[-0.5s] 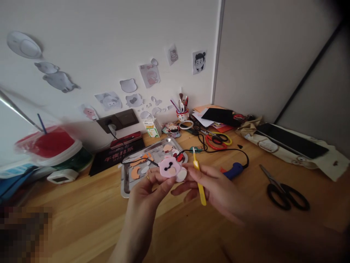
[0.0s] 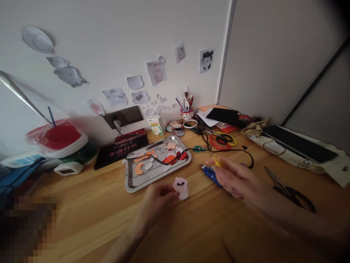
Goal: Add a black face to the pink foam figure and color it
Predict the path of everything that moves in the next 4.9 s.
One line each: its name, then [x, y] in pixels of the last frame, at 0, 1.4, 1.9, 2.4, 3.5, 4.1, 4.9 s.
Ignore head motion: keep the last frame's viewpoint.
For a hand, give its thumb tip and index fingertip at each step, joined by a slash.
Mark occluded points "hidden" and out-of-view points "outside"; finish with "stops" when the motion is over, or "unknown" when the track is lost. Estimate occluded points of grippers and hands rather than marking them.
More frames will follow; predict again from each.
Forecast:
pink foam figure: [181, 188] [185, 194] [185, 194] [185, 194] [185, 194] [185, 194] [170, 197]
yellow tweezers: [218, 164] [222, 245] [201, 234] [183, 225] [164, 223] [164, 235] [138, 209]
blue hot glue gun: [213, 176] [213, 176] [213, 176] [213, 176] [223, 168] [228, 163] [228, 163]
right hand: [215, 166]/[214, 174] [229, 243]/[220, 254] unknown

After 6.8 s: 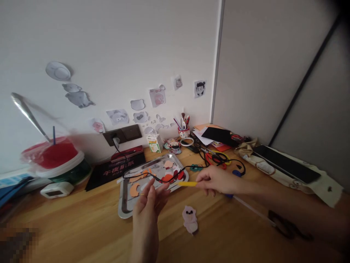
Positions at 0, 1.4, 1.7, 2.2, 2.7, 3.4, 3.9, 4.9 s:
yellow tweezers: [186, 184] [187, 163] stops
thin red pen: hidden hidden hidden [192, 116] [188, 120] [187, 121] [190, 115] [260, 188]
right hand: [195, 187]/[199, 191] [186, 128]/[187, 126] unknown

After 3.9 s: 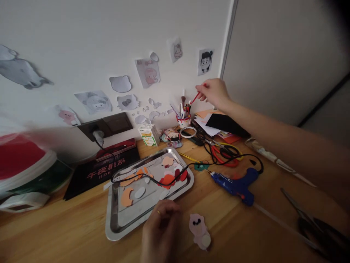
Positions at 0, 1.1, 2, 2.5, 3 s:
thin red pen: [195, 98] outside [227, 215] [224, 241] [227, 245]
right hand: [196, 90]/[197, 97] [323, 226]/outside [209, 221]/[210, 230] [207, 260]/[206, 262] outside

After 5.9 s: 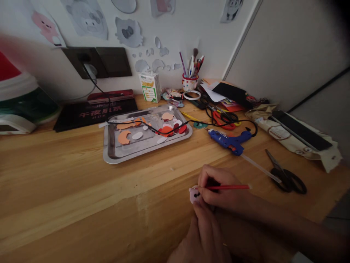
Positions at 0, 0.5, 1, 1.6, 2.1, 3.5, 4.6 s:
thin red pen: [225, 187] [225, 186] [224, 190] [214, 168] [216, 174] stops
left hand: [219, 236]/[213, 210] [225, 239]/[218, 214] [226, 239]/[218, 214] [221, 235]/[219, 212] [218, 249]/[226, 232] unknown
right hand: [198, 191]/[204, 191] [198, 190]/[205, 191] [199, 193]/[202, 192] [195, 178]/[194, 181] [196, 188]/[200, 187] stops

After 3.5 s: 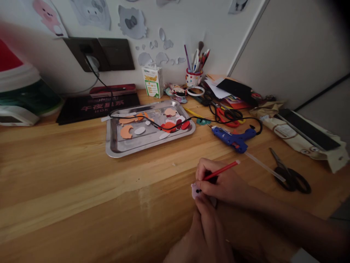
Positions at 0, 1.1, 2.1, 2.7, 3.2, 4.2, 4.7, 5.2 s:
thin red pen: [218, 172] [217, 172] [217, 171] [228, 165] [227, 169] [230, 179] stops
right hand: [198, 186]/[202, 185] [197, 183]/[202, 183] [197, 184]/[203, 183] [203, 170]/[209, 173] [205, 178]/[211, 178] [206, 183]/[213, 184] stops

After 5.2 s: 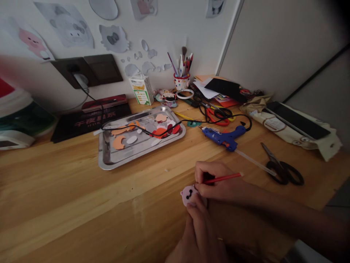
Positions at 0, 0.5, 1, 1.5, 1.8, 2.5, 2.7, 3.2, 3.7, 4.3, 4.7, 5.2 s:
left hand: [212, 221]/[212, 205] [213, 223]/[213, 206] [210, 219]/[211, 204] [207, 222]/[211, 208] [208, 229]/[211, 206] [209, 225]/[212, 210] [210, 226]/[213, 210] [207, 225]/[211, 208] [206, 227]/[212, 210] [210, 226]/[211, 210] [211, 227]/[214, 210] [209, 229]/[211, 212]

